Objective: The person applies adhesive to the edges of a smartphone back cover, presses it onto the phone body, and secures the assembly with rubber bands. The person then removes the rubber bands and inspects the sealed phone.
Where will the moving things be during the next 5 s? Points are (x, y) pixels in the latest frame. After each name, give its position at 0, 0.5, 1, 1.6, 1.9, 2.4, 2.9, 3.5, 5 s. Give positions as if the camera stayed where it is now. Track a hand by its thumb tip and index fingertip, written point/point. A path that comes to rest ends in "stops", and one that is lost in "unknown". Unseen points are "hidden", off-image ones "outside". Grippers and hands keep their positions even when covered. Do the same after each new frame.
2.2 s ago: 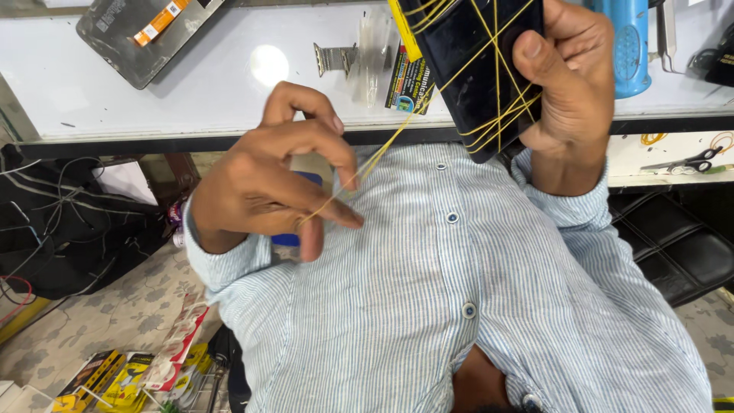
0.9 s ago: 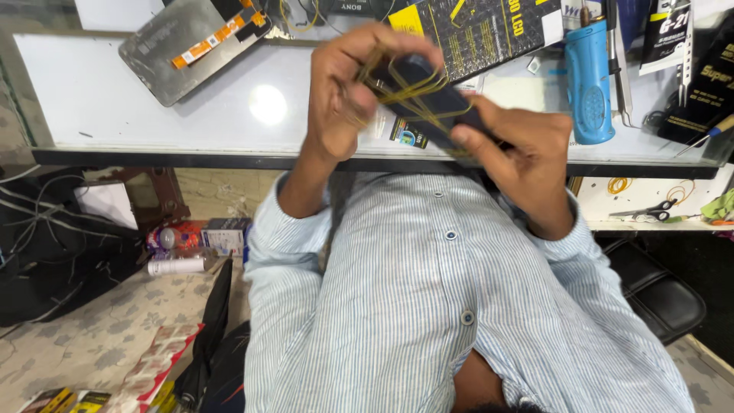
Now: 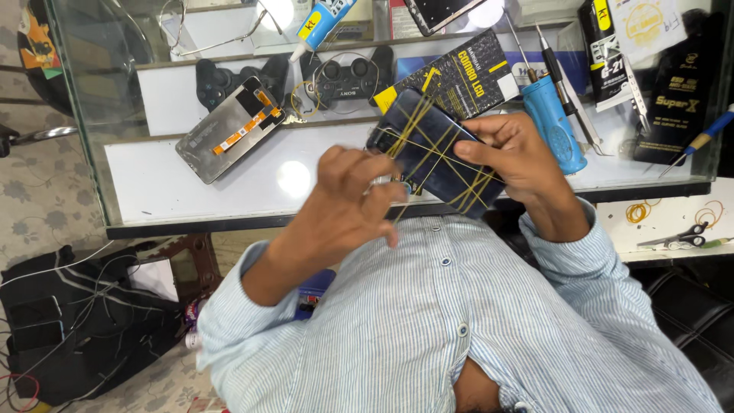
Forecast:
dark blue smartphone: (440, 151) (465, 99) (456, 103) (458, 95) (420, 160) (443, 181) (443, 162) (485, 70) (490, 122)
yellow rubber band: (407, 197) (372, 154) (264, 184) (360, 136) (383, 154) hidden hidden hidden hidden
left hand: (398, 241)/(399, 193) (306, 185)/(314, 206) (291, 185)/(261, 137) (314, 148)/(288, 98) (398, 188)/(386, 106) (435, 211)/(424, 161) (422, 188)/(435, 129) (408, 228)/(390, 132) (258, 93)/(244, 103)
right hand: (456, 149)/(442, 133) (491, 97)/(474, 83) (482, 101)/(466, 80) (475, 114)/(473, 82) (449, 170)/(450, 145) (443, 190)/(439, 169) (437, 170)/(434, 150) (528, 79)/(520, 65) (502, 122)/(511, 85)

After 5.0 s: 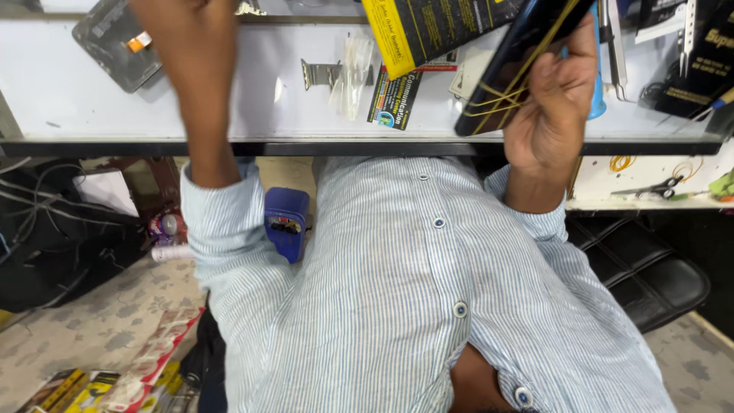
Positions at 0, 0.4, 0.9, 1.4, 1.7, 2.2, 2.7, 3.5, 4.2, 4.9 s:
dark blue smartphone: (528, 52) (494, 56) (475, 56) (458, 94) (497, 75) (518, 54) (528, 50) (476, 97) (525, 45) (527, 23)
yellow rubber band: hidden hidden (363, 63) (455, 95) (385, 151) (406, 106) (377, 67) (407, 81) (440, 96) (470, 68)
left hand: outside outside/(193, 4) (386, 74)/outside (453, 134)/(452, 39) (357, 181)/(344, 144) (268, 161)/(261, 144) (301, 66)/outside (453, 81)/(494, 6) (344, 155)/(333, 181) (421, 107)/(332, 0)
right hand: (547, 55)/(565, 1) (514, 61)/(520, 15) (483, 76)/(498, 30) (451, 111)/(459, 69) (525, 92)/(531, 36) (541, 66)/(546, 23) (514, 99)/(542, 47) (459, 106)/(487, 48) (565, 35)/(572, 3) (585, 16)/outside

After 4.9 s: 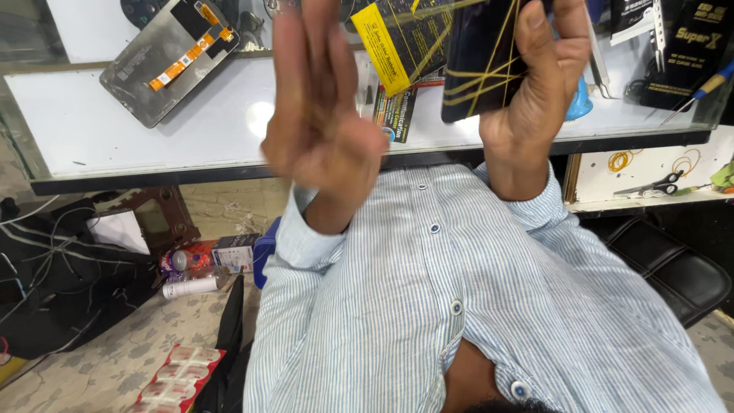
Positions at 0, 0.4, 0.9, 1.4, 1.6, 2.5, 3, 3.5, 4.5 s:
dark blue smartphone: (487, 37) (462, 36) (464, 43) (437, 86) (448, 113) (467, 67) (458, 72) (459, 78) (463, 84)
yellow rubber band: (419, 69) (424, 50) (412, 77) (482, 81) (505, 59) (470, 60) (458, 56) (459, 62) (463, 69)
left hand: (393, 112)/(306, 29) (444, 47)/(430, 15) (454, 77)/(426, 34) (428, 102)/(423, 102) (435, 138)/(428, 132) (460, 175)/(446, 97) (392, 157)/(388, 138) (386, 146)/(382, 134) (393, 142)/(386, 132)
right hand: (535, 25)/outside (472, 53)/outside (407, 127)/(442, 84) outside/(552, 114) outside/(554, 81) (524, 91)/(439, 35) (525, 40)/(424, 39) (524, 42)/(420, 48) (533, 49)/(432, 55)

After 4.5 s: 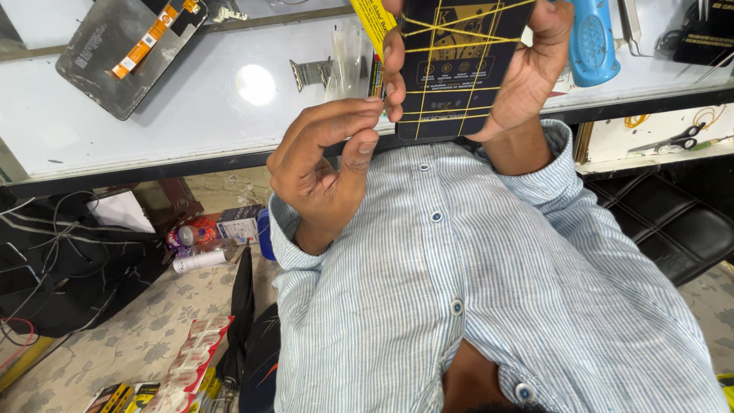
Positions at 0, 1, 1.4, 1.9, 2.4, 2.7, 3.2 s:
dark blue smartphone: (459, 48) (477, 46) (472, 48) (481, 34) (442, 2) outside (408, 8)
black and yellow LCD box: (374, 21) (374, 21) (374, 21) (374, 21) (374, 21) (374, 21) outside
left hand: (376, 130)/(367, 117) (431, 161)/(420, 142) (420, 158)/(405, 143) (393, 148)/(377, 133) (387, 148)/(370, 137) (402, 153)/(389, 141) (410, 148)/(400, 132)
right hand: outside/(419, 15) outside/(448, 29) (592, 3)/(449, 32) outside/(453, 6) outside outside (419, 6)/outside

